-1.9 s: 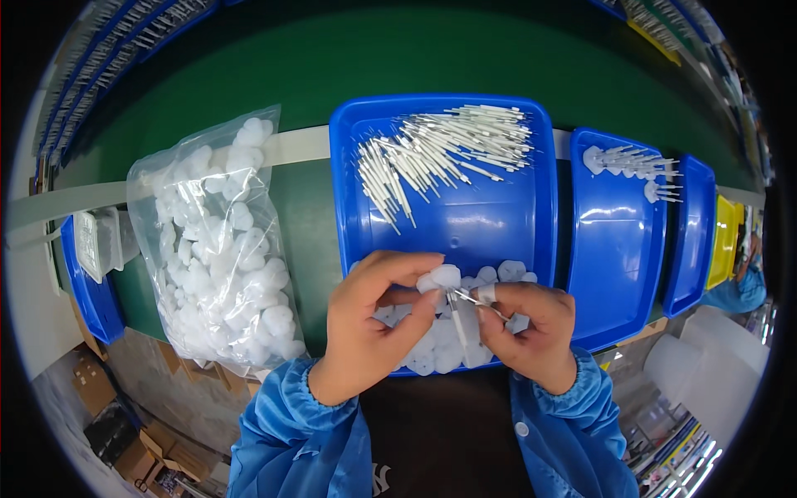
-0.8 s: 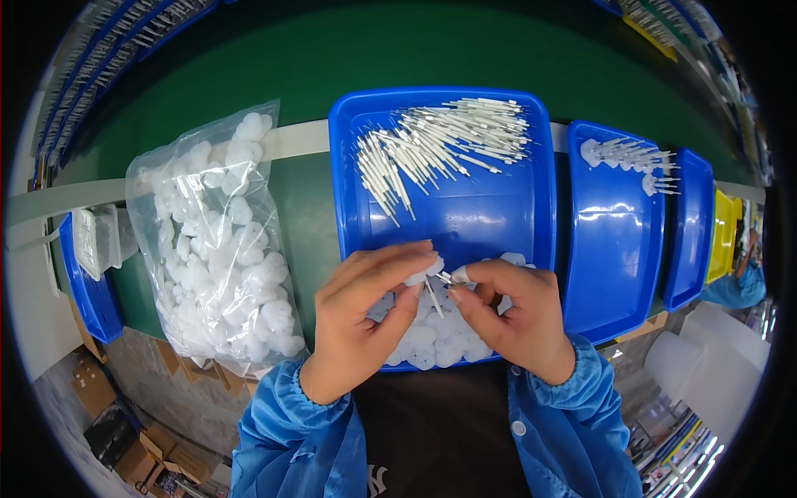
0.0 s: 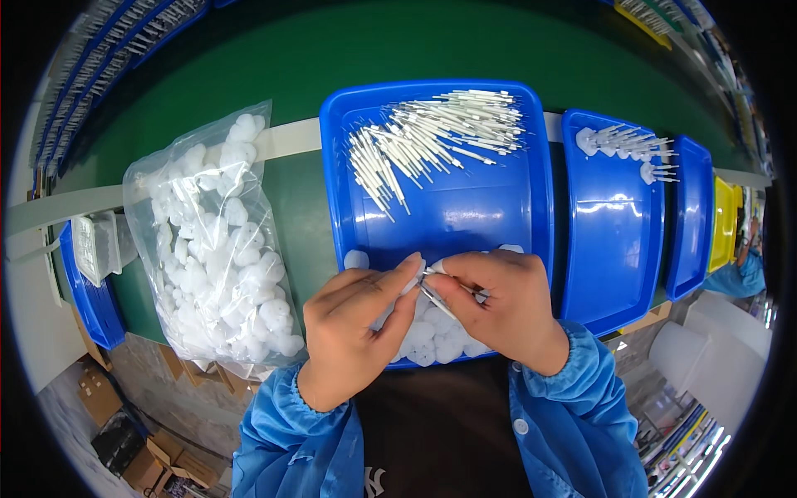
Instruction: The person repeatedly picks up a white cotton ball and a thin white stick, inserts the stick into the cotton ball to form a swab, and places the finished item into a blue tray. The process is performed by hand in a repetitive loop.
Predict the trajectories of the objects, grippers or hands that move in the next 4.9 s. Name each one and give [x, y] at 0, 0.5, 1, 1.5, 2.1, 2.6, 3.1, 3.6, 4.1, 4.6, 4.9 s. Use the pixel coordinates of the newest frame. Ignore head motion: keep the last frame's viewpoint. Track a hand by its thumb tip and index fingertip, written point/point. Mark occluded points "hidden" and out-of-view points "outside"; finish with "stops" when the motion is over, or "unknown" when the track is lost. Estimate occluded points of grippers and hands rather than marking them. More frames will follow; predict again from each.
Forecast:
white heart-shaped plastic piece: [413, 274] [440, 284] [455, 297] [464, 292] [428, 250] [420, 253] [433, 267] [426, 270] [445, 283] [460, 297] [466, 295]
thin white stick: [437, 304] [428, 281] [417, 256] [422, 276] [427, 300] [433, 301] [446, 309] [447, 309] hidden hidden hidden
thin white stick: [436, 273] [438, 264] [441, 254] [447, 270] [454, 289] [449, 292] [454, 305] [452, 309] hidden hidden hidden
thin white stick: hidden hidden hidden hidden [507, 257] [481, 285] [458, 275] [444, 269] [477, 290] hidden hidden
left hand: [408, 292]/[416, 256] [434, 308]/[436, 264] [442, 309]/[464, 271] [451, 321]/[467, 290] [410, 291]/[439, 231] [414, 286]/[424, 231] [419, 290]/[441, 251] [411, 294]/[431, 253] [447, 310]/[446, 255] [440, 317]/[471, 265] [437, 313]/[469, 266]
right hand: [430, 283]/[441, 275] [457, 294]/[469, 256] [455, 307]/[466, 267] [471, 299]/[473, 271] [484, 266]/[498, 225] [468, 290]/[472, 267] [447, 294]/[456, 286] [443, 281]/[453, 272] [458, 291]/[470, 270] [468, 295]/[472, 266] [474, 299]/[475, 271]

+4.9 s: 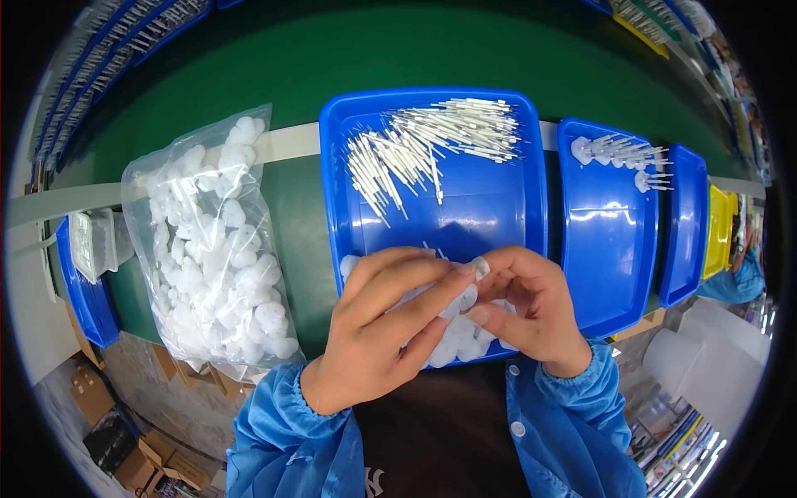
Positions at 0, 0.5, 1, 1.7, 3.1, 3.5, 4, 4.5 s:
white heart-shaped plastic piece: [460, 299] [474, 215] [482, 217] [484, 212] [635, 177] stops
thin white stick: hidden hidden hidden hidden [487, 243] [478, 291] [457, 273] [438, 265]
left hand: [431, 317]/[462, 271] [439, 255]/[464, 185] [464, 209]/[477, 195] [458, 222]/[461, 207] [407, 296]/[423, 281] [426, 288]/[431, 250] [418, 287]/[426, 245] [410, 284]/[424, 246]
right hand: [467, 303]/[468, 276] [490, 238]/[495, 225] [491, 222]/[498, 212] [489, 222]/[499, 215] [479, 257]/[482, 241] [459, 292]/[468, 278] [446, 287]/[455, 271] [440, 275]/[452, 268]

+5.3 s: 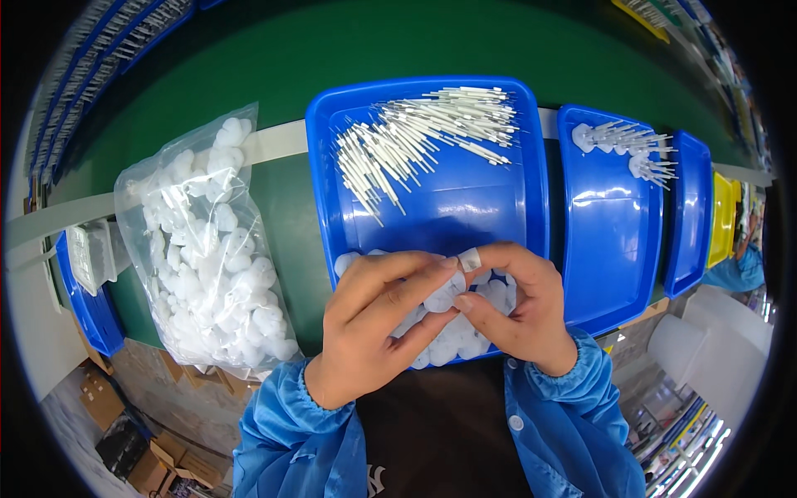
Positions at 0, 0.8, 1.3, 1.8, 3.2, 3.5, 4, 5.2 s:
white heart-shaped plastic piece: [443, 293] [418, 293] [427, 274] [422, 270] [451, 300] [456, 300] [416, 282] [422, 268]
thin white stick: hidden [424, 330] [448, 330] [443, 306] hidden hidden [415, 342] [428, 313]
thin white stick: hidden [474, 155] [472, 290] [449, 281] hidden hidden [439, 336] [446, 316]
thin white stick: hidden hidden [484, 169] [484, 169] [484, 169] [484, 169] [490, 193] [477, 298]
left hand: [439, 308]/[445, 263] [410, 312]/[409, 278] [418, 291]/[424, 252] [413, 287]/[425, 250] [432, 316]/[432, 317] [430, 320]/[431, 325] [405, 301]/[412, 261] [412, 294]/[420, 250]
right hand: [455, 305]/[460, 262] [497, 164]/[489, 145] [455, 294]/[466, 276] [444, 296]/[453, 279] [456, 307]/[457, 273] [460, 312]/[464, 283] [493, 208]/[486, 185] [466, 300]/[472, 282]

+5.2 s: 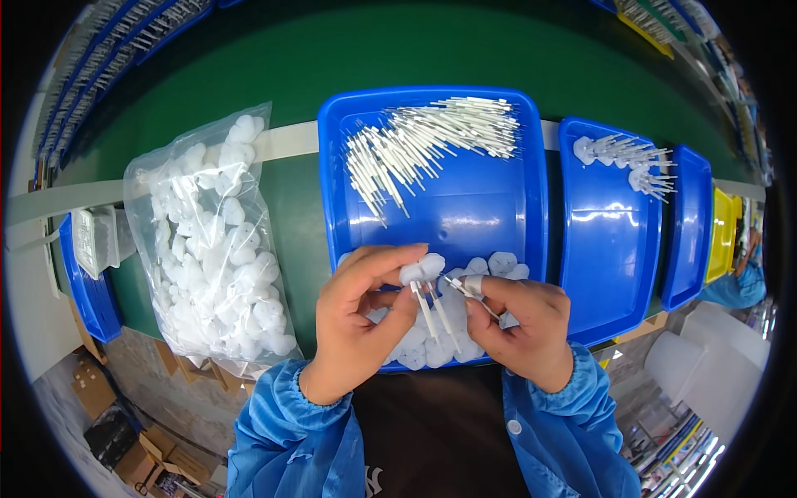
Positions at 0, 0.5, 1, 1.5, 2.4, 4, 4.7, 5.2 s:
white heart-shaped plastic piece: [422, 269] [421, 273] [426, 278] [436, 287] [473, 316] [617, 194] [619, 180] [619, 181]
thin white stick: [474, 299] [448, 288] [441, 281] [473, 299] hidden hidden hidden hidden
left hand: [411, 294]/[421, 250] [405, 293]/[424, 260] [404, 298]/[428, 269] [434, 316]/[437, 265] [471, 349]/[484, 300] [354, 273]/[373, 247] [360, 278]/[379, 259] [362, 278]/[381, 260]
right hand: [464, 303]/[470, 284] [447, 303]/[452, 288] [443, 293]/[453, 282] [453, 303]/[464, 284] [482, 326]/[482, 294] [615, 216]/[619, 215] [636, 190]/[643, 191] [614, 211]/[621, 206]

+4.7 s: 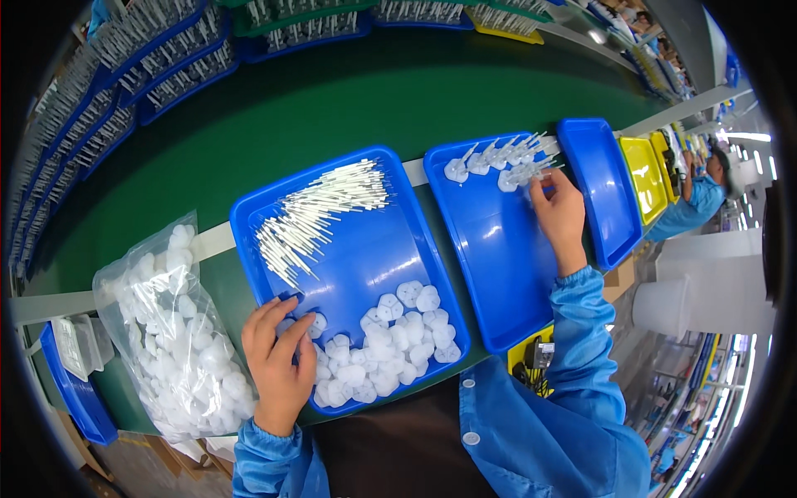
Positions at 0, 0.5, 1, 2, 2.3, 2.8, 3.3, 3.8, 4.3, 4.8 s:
white heart-shaped plastic piece: [314, 324] [314, 324] [326, 329] [312, 286] [334, 290] [300, 301] [318, 313] [319, 309] [324, 314] [324, 316]
thin white stick: hidden hidden hidden hidden hidden hidden [377, 282] [366, 318] [347, 314] [334, 310]
pile of thin white sticks: [315, 212] [315, 212] [315, 212] [310, 220] [307, 233] [307, 252] stops
left hand: [299, 339]/[308, 319] [301, 338]/[310, 319] [324, 343]/[321, 315] [308, 297]/[304, 282] [331, 298]/[329, 285] [306, 314]/[300, 283] [314, 326]/[308, 293] [321, 326]/[307, 288] [323, 329]/[317, 293] [319, 333]/[316, 299]
right hand: [530, 181]/[539, 179] [512, 210]/[518, 202] [372, 261]/[373, 248] [362, 179]/[361, 167] [345, 207]/[340, 195] [349, 186]/[343, 179] [373, 286]/[374, 271] [365, 326]/[358, 309] [348, 328]/[352, 313] [340, 317]/[344, 309]

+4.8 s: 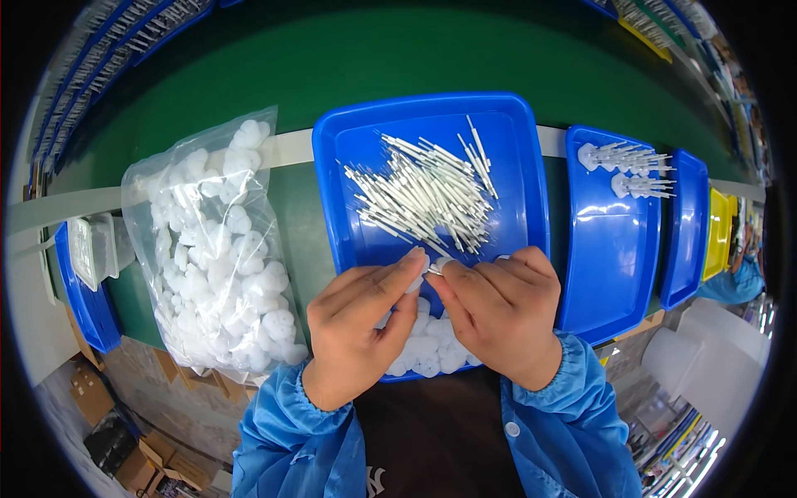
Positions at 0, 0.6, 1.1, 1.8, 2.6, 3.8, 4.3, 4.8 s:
white heart-shaped plastic piece: [417, 273] [433, 289] [447, 308] [408, 290] [425, 271] [425, 283] [449, 302] [456, 309]
thin white stick: [435, 270] hidden hidden [424, 323] [447, 314] [448, 308] [431, 327] [411, 346]
thin white stick: hidden hidden hidden hidden [459, 287] [446, 274] [437, 303] [427, 334]
left hand: [404, 290]/[420, 253] [438, 311]/[430, 264] [446, 323]/[453, 285] [402, 300]/[408, 268] [420, 290]/[428, 248] [418, 303]/[425, 265] [448, 313]/[459, 281] [454, 325]/[465, 294]
right hand: [438, 279]/[449, 272] [450, 298]/[459, 271] [460, 304]/[466, 277] [493, 165]/[493, 145] [458, 302]/[469, 278] [438, 292]/[448, 284] [462, 308]/[466, 274] [469, 307]/[473, 285]

